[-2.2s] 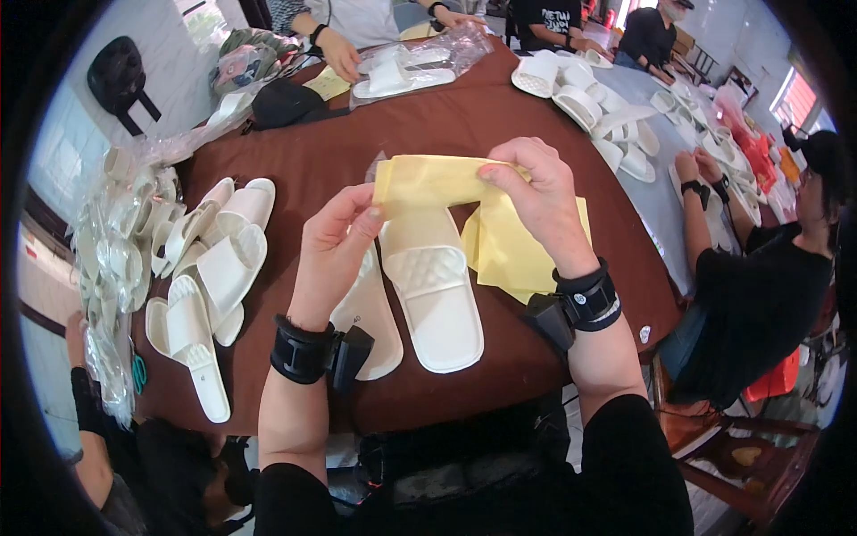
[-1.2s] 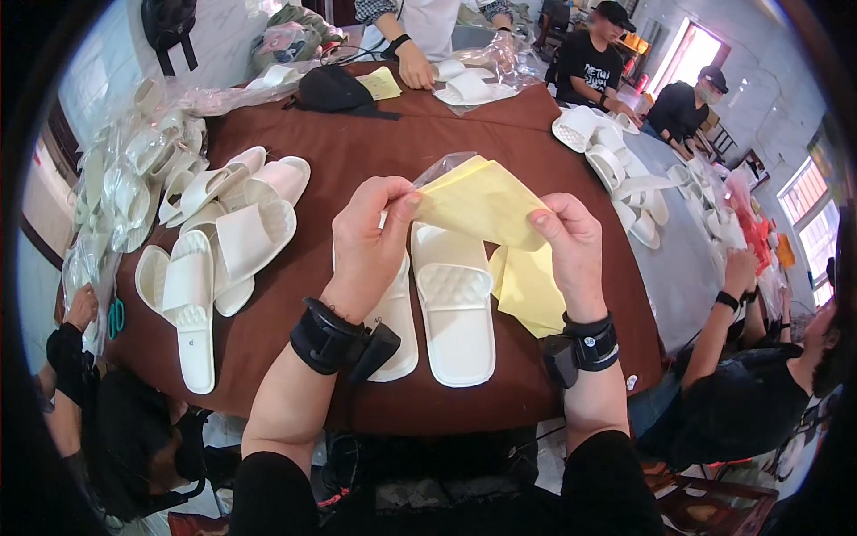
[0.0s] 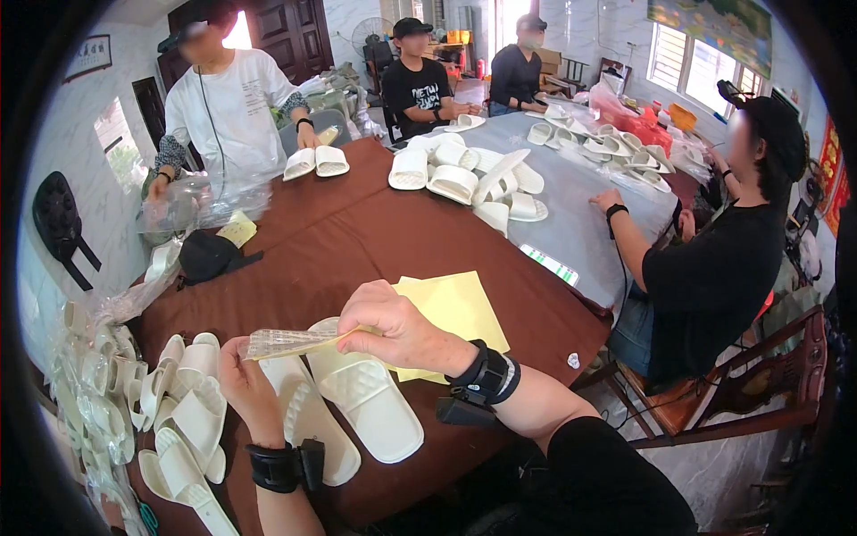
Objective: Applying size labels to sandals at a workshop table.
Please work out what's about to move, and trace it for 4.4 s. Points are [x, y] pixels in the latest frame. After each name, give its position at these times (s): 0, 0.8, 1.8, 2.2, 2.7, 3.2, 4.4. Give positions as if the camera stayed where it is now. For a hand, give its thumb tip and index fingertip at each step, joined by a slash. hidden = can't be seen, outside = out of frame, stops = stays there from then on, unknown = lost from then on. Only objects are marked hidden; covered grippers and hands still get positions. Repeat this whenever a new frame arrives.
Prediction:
pack of yellow-backed label sheets in clear plastic: [305, 342] [301, 344] [317, 324] [310, 330] [333, 317] [335, 316] [326, 321]
left hand: [245, 345]/[250, 340] [251, 346]/[249, 338] [259, 344]/[251, 331] [256, 342]/[254, 334] [251, 345]/[253, 345] [247, 349]/[248, 349] [284, 354]/[288, 346]

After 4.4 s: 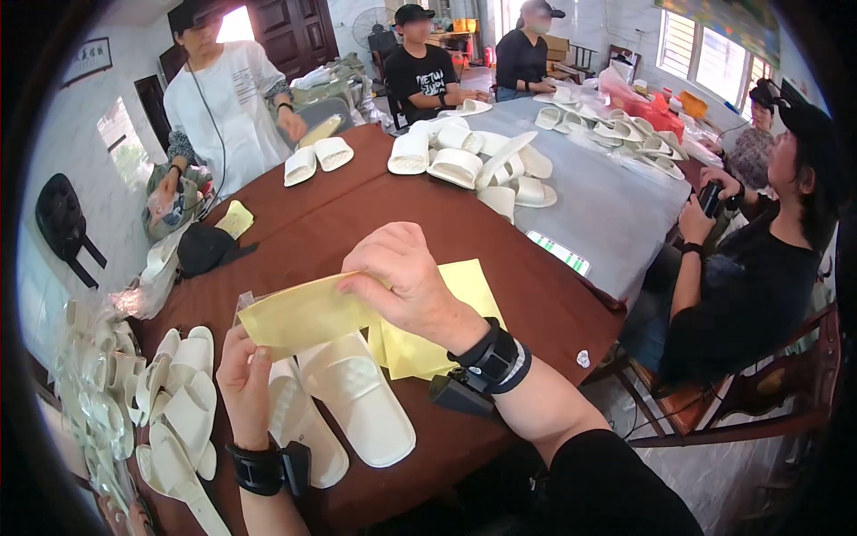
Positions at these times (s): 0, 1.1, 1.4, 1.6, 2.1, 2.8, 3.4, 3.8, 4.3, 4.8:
pack of yellow-backed label sheets in clear plastic: [308, 315] [320, 293] [324, 290] [328, 284] [327, 274] [334, 271] [339, 270] [338, 270] [335, 269] [319, 268]
yellow-backed sheet of size 40 labels: hidden [264, 307] [263, 304] [257, 302] [209, 294] [164, 382] [182, 372] [189, 366] [204, 364] [200, 312]
left hand: [266, 350]/[271, 342] [245, 336]/[254, 327] [228, 333]/[241, 331] [222, 333]/[237, 333] [180, 340]/[189, 335] [183, 344]/[195, 345] [194, 348]/[215, 343] [205, 345]/[220, 344] [203, 344]/[219, 336] [195, 342]/[203, 325]
right hand: [347, 283]/[354, 278] [356, 278]/[362, 265] [359, 275]/[365, 265] [364, 268]/[370, 262] [367, 261]/[375, 255] [381, 253]/[387, 246] [383, 252]/[389, 246] [384, 250]/[390, 245] [380, 252]/[387, 244] [365, 250]/[373, 244]

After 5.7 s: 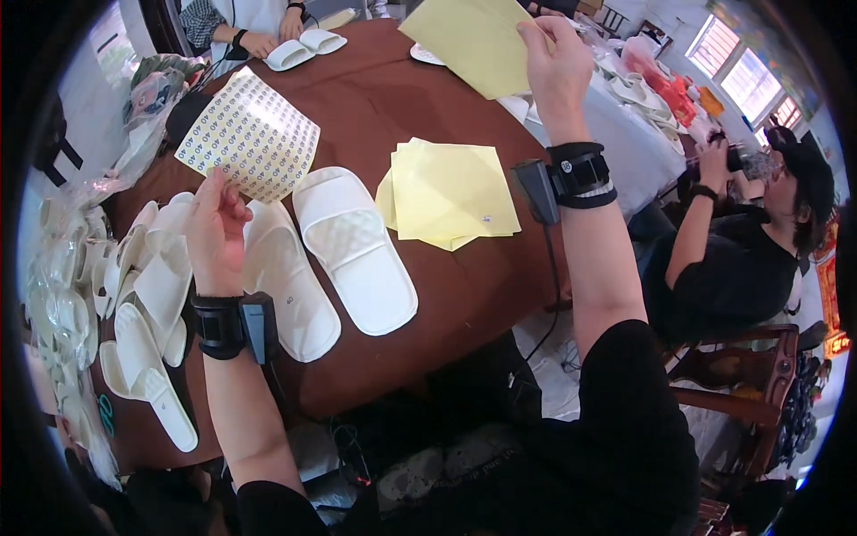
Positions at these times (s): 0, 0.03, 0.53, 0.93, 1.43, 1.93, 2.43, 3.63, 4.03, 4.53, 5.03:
pack of yellow-backed label sheets in clear plastic: [473, 38] [478, 36] [435, 161] [434, 136] [443, 159] stops
yellow-backed sheet of size 40 labels: [249, 137] [250, 135] [249, 182] [295, 171] [395, 211] [403, 240] [409, 250] [451, 253] [453, 254] [460, 251] [456, 247]
left hand: [215, 172]/[224, 179] [215, 172]/[223, 180] [215, 173]/[226, 165] [271, 172]/[278, 159] [383, 218]/[386, 195] [395, 265]/[390, 235] [399, 283]/[393, 253] [440, 292]/[440, 266] [442, 293]/[443, 270] [449, 291]/[458, 273] [445, 285]/[456, 270]
right hand: [522, 25]/[531, 23] [521, 31]/[529, 32] [445, 201]/[447, 194] [468, 143]/[467, 138] [472, 169]/[469, 163] [480, 214]/[481, 209] [505, 178]/[501, 176] [509, 193]/[500, 184] [503, 195]/[498, 192] [504, 184]/[504, 184] [504, 184]/[506, 185]

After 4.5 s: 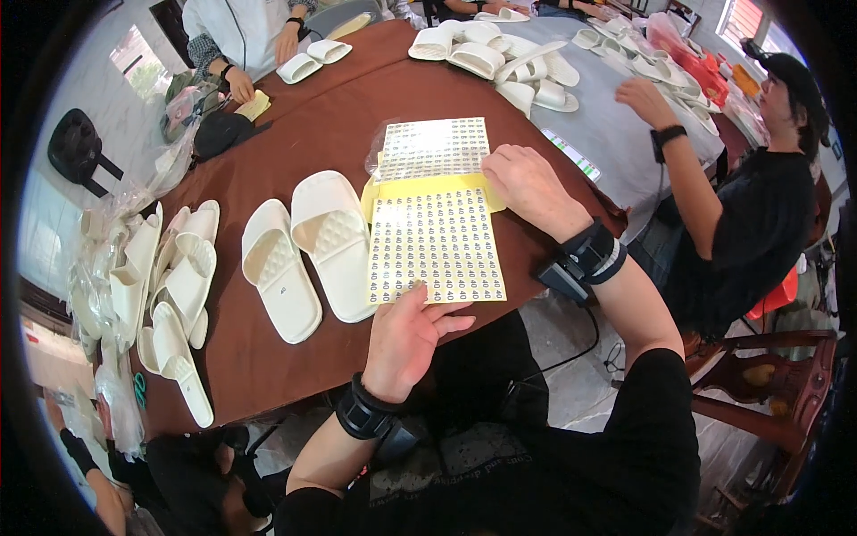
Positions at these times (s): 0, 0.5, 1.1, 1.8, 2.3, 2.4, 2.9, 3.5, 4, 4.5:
yellow-backed sheet of size 40 labels: [434, 245] [432, 241] [434, 242] [454, 243] [458, 237] [458, 233] [467, 226] [460, 224] [459, 213] [462, 204]
left hand: [418, 284]/[436, 267] [418, 279]/[436, 263] [425, 274]/[439, 250] [405, 292]/[412, 265] [434, 329]/[439, 298] [438, 335]/[443, 302] [375, 344]/[375, 326] [399, 318]/[394, 278] [415, 295]/[409, 250] [396, 271]/[407, 242]
right hand: [491, 174]/[492, 174] [490, 174]/[494, 174] [483, 291]/[473, 268] [530, 241]/[518, 238] [522, 206]/[505, 199] [520, 200]/[503, 194] [538, 188]/[517, 175] [465, 258]/[446, 230] [473, 229]/[449, 215] [429, 247]/[421, 239]

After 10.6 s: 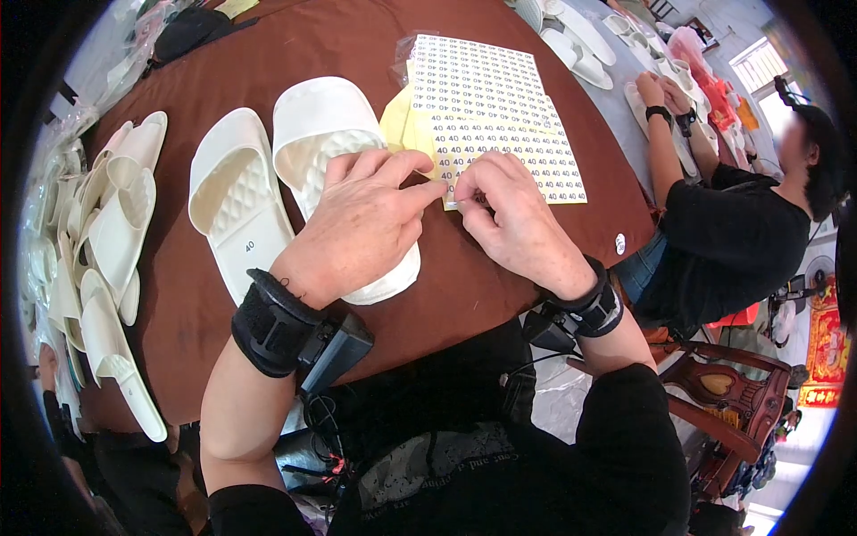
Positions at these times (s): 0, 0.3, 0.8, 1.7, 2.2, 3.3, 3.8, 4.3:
small size 40 sticker: [453, 204] [453, 201] [453, 202] [408, 233] [367, 206] stops
left hand: [404, 216]/[437, 190] [404, 216]/[437, 189] [403, 216]/[439, 188] [288, 130]/[315, 95] [229, 144]/[248, 118] [210, 154]/[228, 129] [166, 148]/[179, 126] [226, 147]/[221, 138]
right hand: [469, 202]/[471, 196] [468, 204]/[469, 194] [467, 204]/[469, 193] [429, 223]/[425, 218] [387, 195]/[384, 186] [375, 187]/[376, 175] [376, 184]/[379, 180] [338, 144]/[329, 122]

